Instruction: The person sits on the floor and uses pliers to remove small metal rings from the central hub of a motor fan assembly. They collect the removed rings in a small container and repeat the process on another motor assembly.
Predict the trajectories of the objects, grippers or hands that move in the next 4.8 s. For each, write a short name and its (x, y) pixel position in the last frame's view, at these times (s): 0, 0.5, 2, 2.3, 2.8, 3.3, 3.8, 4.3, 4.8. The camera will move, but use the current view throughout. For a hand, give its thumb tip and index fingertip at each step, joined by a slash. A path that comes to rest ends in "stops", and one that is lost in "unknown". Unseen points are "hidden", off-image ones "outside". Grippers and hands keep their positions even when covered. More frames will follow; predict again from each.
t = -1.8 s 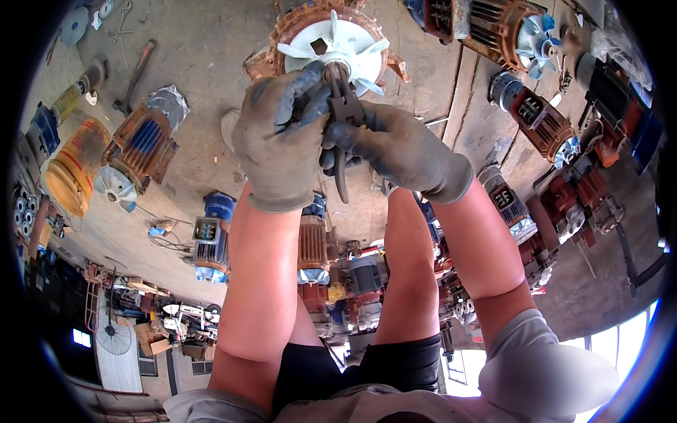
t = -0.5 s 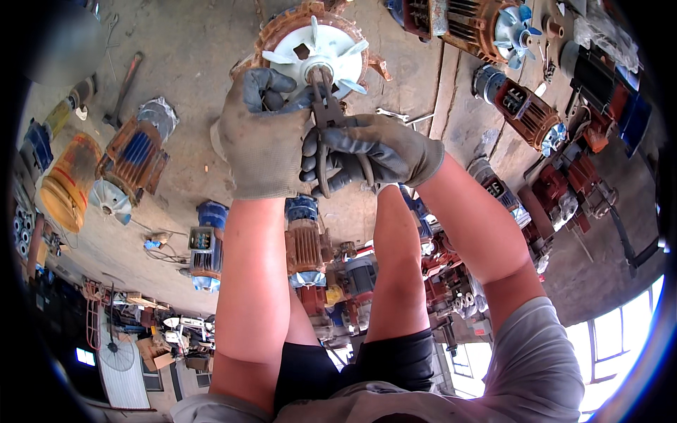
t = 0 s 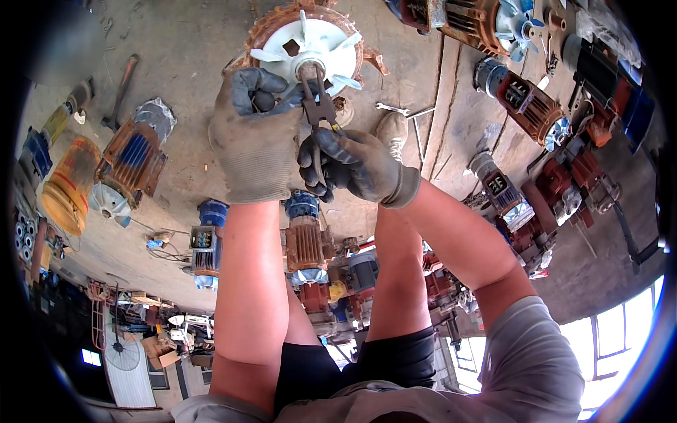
snap ring pliers: (320, 114) (316, 112) (319, 111) (317, 112) (326, 162) (346, 103) (325, 124) (314, 118) (293, 122)
left hand: (305, 95)/(276, 88) (310, 91)/(285, 91) (289, 94)/(283, 79) (284, 90)/(269, 80) (274, 147)/(289, 137) (306, 148)/(306, 140) (274, 146)/(279, 138) (298, 158)/(298, 149) (313, 155)/(312, 150)
right hand: (323, 133)/(306, 155) (320, 127)/(301, 162) (321, 149)/(302, 155) (323, 172)/(309, 164) (321, 180)/(314, 152) (352, 112)/(344, 104) (341, 133)/(323, 139) (336, 112)/(282, 133) (307, 131)/(288, 136)

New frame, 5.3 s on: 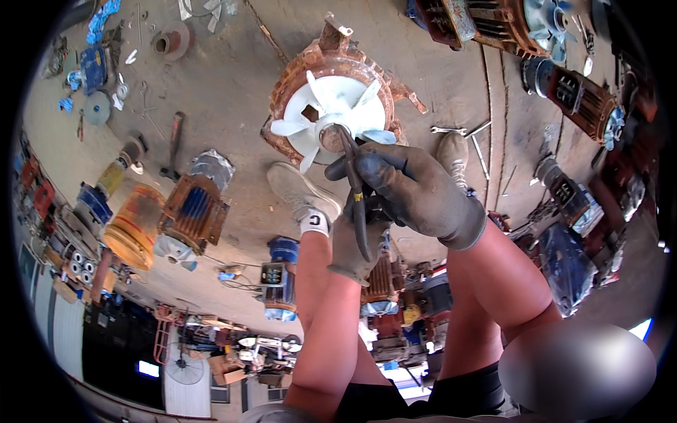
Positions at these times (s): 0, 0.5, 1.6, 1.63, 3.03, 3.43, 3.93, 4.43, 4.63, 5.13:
snap ring pliers: (354, 174) (364, 175) (368, 175) (370, 173) (374, 169) (358, 170) (412, 179) (439, 249) (426, 251) (433, 236)
bunch of rusty snap rings: hidden hidden hidden hidden hidden hidden (360, 243) (371, 239) (377, 238) (382, 239)
left hand: (387, 215)/(379, 190) (382, 225)/(384, 215) (380, 239)/(383, 223) (379, 240)/(383, 223) (385, 229)/(383, 217) (376, 221)/(374, 218) (356, 211)/(379, 219) (336, 215)/(378, 207) (341, 220)/(386, 203) (349, 219)/(395, 200)
right hand: (363, 163)/(341, 177) (374, 161)/(348, 164) (371, 186)/(374, 176) (372, 183)/(376, 174) (377, 181)/(378, 174) (370, 183)/(366, 164) (401, 199)/(408, 191) (419, 256)/(414, 234) (395, 259)/(403, 223) (404, 247)/(406, 227)

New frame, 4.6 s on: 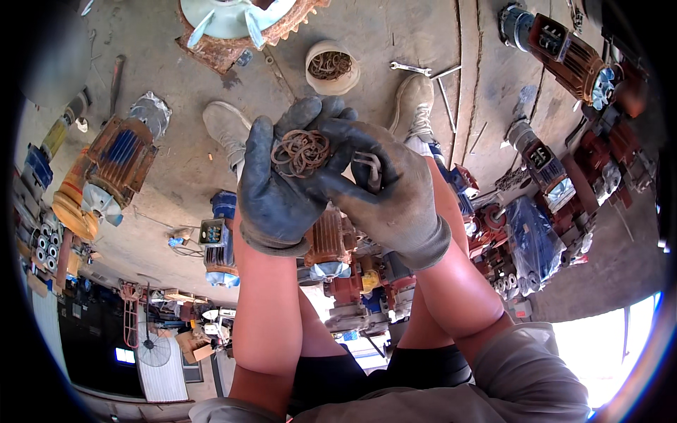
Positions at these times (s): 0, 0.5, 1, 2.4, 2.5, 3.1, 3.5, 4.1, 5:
snap ring pliers: (373, 174) (385, 157) (400, 162) (389, 167) (385, 162) (381, 179) (389, 185) (394, 177) (359, 179)
bunch of rusty snap rings: (300, 152) (309, 157) (326, 144) (331, 145) (331, 142) (324, 162) (333, 157) (344, 145) (299, 174)
left hand: (251, 128)/(313, 99) (262, 127)/(328, 101) (260, 131)/(314, 103) (295, 138)/(311, 123) (294, 138)/(309, 124) (269, 135)/(317, 120) (257, 126)/(314, 114) (262, 125)/(318, 111) (286, 138)/(296, 123)
right hand: (328, 186)/(338, 130) (342, 170)/(347, 144) (371, 144)/(365, 138) (359, 139)/(351, 132) (345, 154)/(342, 134) (349, 170)/(344, 163) (359, 159)/(347, 154) (379, 141)/(357, 155) (326, 171)/(331, 165)

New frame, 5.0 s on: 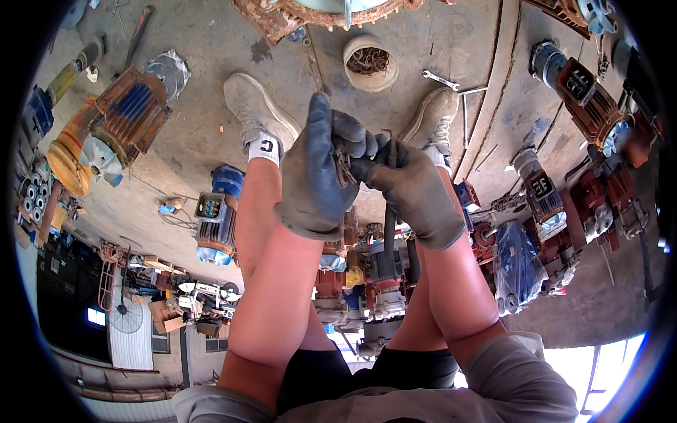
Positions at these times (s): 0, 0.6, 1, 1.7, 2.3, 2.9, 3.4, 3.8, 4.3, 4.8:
snap ring pliers: (391, 180) (402, 168) (411, 163) (431, 160) (423, 156) (423, 151) (420, 154) (426, 148) (423, 152) (420, 148)
bunch of rusty snap rings: (343, 166) (348, 142) (359, 151) (376, 142) (343, 147) (354, 147) (350, 149) (354, 148) (357, 155) (362, 150)
single metal snap ring: hidden hidden hidden (387, 130) (382, 146) (387, 138) (382, 139) (389, 143) (390, 137) (388, 135)
left hand: (338, 126)/(348, 113) (316, 109)/(343, 107) (339, 113)/(367, 107) (359, 124)/(368, 107) (368, 156)/(366, 129) (377, 154)/(372, 126) (375, 155)/(366, 131) (378, 157)/(370, 132) (384, 161)/(378, 116) (377, 155)/(374, 137)
right hand: (362, 166)/(365, 161) (367, 162)/(376, 156) (375, 157)/(375, 143) (405, 139)/(408, 125) (395, 153)/(400, 141) (400, 145)/(406, 141) (391, 154)/(398, 141) (400, 144)/(402, 137) (402, 138)/(405, 133) (402, 133)/(401, 132)

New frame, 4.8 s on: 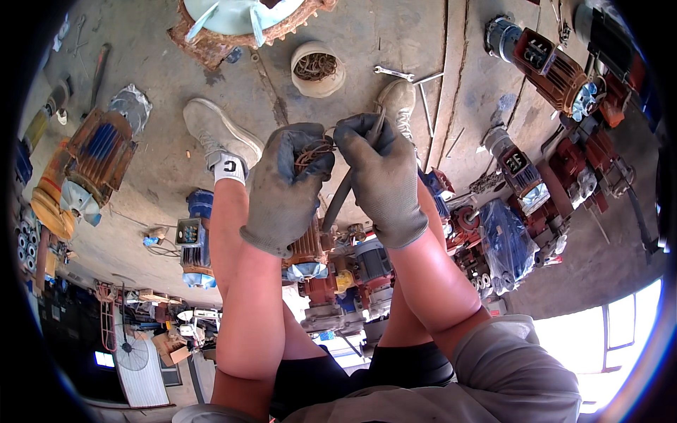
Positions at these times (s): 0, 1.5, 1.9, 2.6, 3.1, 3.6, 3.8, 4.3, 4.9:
snap ring pliers: (366, 146) (585, 234) (588, 281) (606, 92) (543, 38) (546, 42) (540, 46) (541, 45) (535, 50)
single metal snap ring: (331, 139) (580, 159) hidden hidden outside outside (525, 1) (526, 1) (530, 7)
left hand: (325, 160)/(320, 142) (598, 185)/(586, 167) (649, 189)/(641, 154) (574, 20)/outside (519, 1)/outside (523, 5)/outside (526, 8)/outside (527, 6)/outside (534, 14)/outside
right hand: (344, 134)/(344, 134) (596, 232)/(582, 204) (587, 296)/(577, 294) (610, 106)/(597, 84) (555, 58)/(540, 43) (559, 63)/(542, 46) (552, 64)/(535, 50) (553, 63)/(535, 49) (552, 66)/(522, 52)

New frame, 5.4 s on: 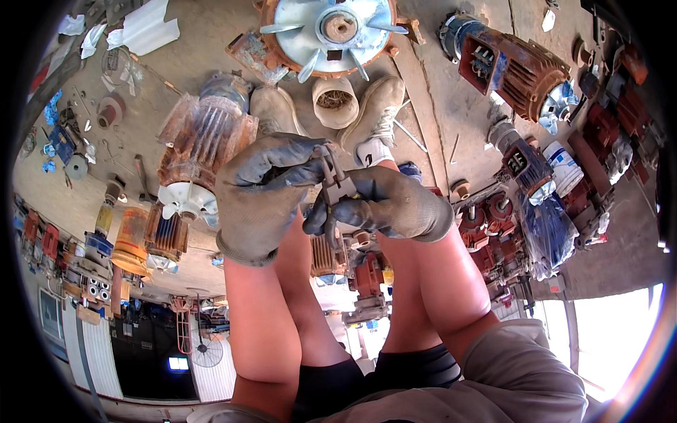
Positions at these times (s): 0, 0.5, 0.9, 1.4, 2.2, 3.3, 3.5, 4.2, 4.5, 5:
snap ring pliers: (337, 190) (341, 166) (348, 143) (334, 95) (323, 92) (328, 94) (340, 83) (338, 82) (358, 88) (348, 85)
single metal snap ring: (324, 149) (337, 125) (341, 86) (330, 39) (329, 46) (333, 39) hidden hidden hidden hidden
left hand: (315, 168)/(310, 146) (322, 139)/(321, 123) (323, 107)/(316, 88) (317, 69)/(290, 67) (317, 58)/(289, 61) (322, 54)/(302, 51) (324, 61)/(301, 56) (327, 58)/(301, 49) (334, 60)/(299, 55) (325, 64)/(294, 58)
right hand: (337, 216)/(317, 213) (337, 192)/(313, 201) (378, 174)/(314, 176) (331, 137)/(302, 142) (313, 99)/(283, 121) (326, 112)/(323, 127) (350, 100)/(341, 96) (348, 96)/(337, 95) (370, 91)/(348, 107) (361, 94)/(343, 104)

